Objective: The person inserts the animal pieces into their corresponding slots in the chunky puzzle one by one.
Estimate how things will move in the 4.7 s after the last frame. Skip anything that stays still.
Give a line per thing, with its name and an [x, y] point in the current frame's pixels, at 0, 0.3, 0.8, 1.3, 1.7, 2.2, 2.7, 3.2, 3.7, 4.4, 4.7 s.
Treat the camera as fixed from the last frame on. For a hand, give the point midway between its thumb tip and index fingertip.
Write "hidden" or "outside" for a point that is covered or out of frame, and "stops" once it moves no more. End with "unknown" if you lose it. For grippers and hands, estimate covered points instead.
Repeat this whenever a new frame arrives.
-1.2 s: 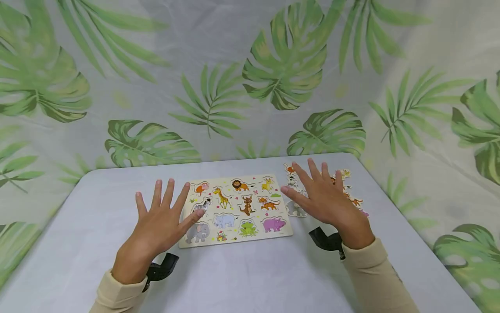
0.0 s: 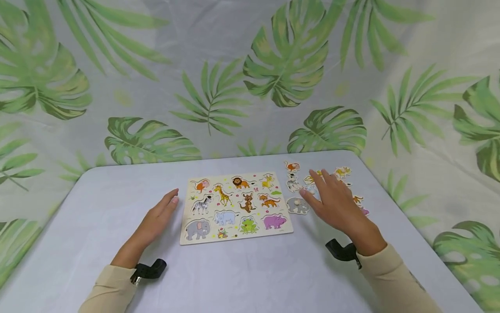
left hand: [182, 192] [187, 199] [189, 206] stops
right hand: [308, 181] [304, 187] [303, 195] [302, 200] [300, 200] stops

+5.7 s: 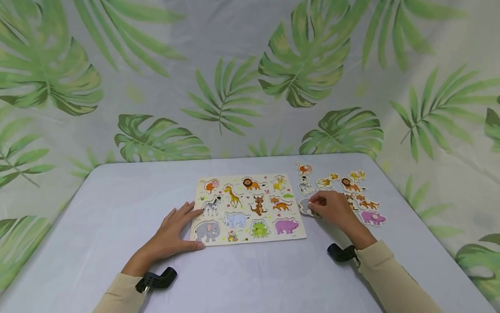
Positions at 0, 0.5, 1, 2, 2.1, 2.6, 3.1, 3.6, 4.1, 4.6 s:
gray elephant puzzle piece: [308, 207] [306, 206] [304, 207] [300, 208] [300, 207] [298, 208] [299, 208] [296, 209] [292, 209] [284, 210]
right hand: [312, 204] [309, 203] [306, 203] [304, 204] [304, 204] [302, 205] [301, 204] [299, 206] [296, 207] [288, 208]

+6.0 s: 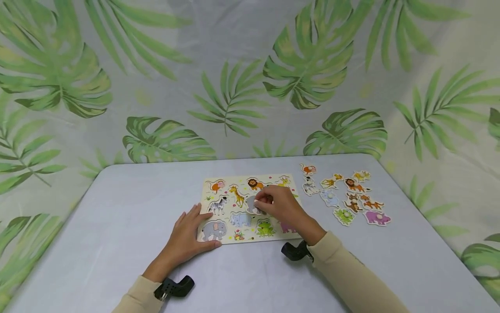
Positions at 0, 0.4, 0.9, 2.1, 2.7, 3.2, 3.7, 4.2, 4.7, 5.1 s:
gray elephant puzzle piece: [254, 205] [244, 206] [234, 209] [214, 222] [211, 227] [211, 229] [210, 231] stops
right hand: [258, 202] [249, 203] [238, 206] [220, 217] [218, 223] [218, 224] stops

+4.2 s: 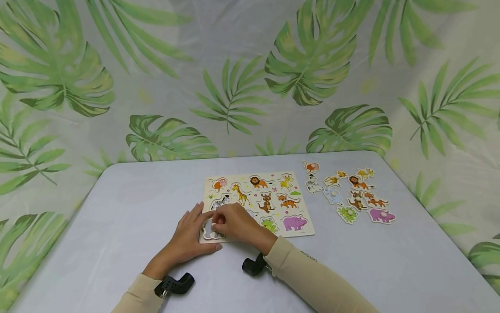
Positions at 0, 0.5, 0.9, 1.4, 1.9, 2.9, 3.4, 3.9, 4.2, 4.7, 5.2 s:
right hand: [218, 225] [218, 225] [218, 225] [218, 225] [218, 225] [219, 225] [218, 225] [219, 226] [218, 226] [219, 223] [225, 211]

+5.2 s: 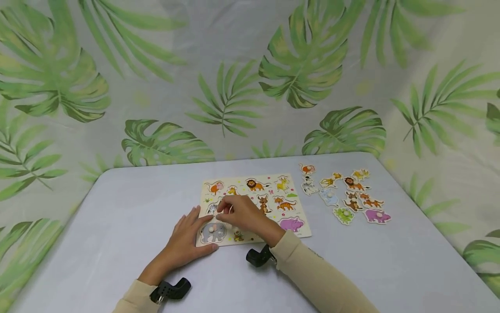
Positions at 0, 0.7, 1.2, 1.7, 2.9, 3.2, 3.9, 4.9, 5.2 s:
right hand: [222, 215] [244, 195] [264, 183] [282, 176] [311, 176] [313, 178] stops

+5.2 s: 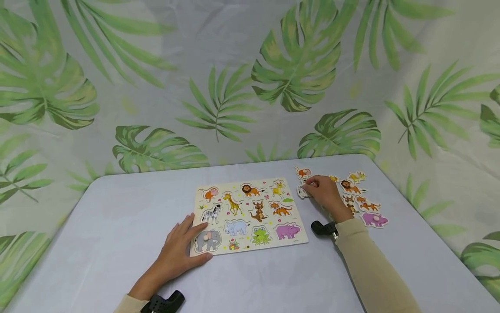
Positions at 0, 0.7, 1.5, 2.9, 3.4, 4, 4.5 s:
zebra puzzle piece: [304, 191] [301, 187] [289, 186] [263, 184] [233, 180] [220, 192] [212, 199]
right hand: [308, 185] [306, 182] [294, 180] [268, 178] [239, 174] [226, 184] [219, 192]

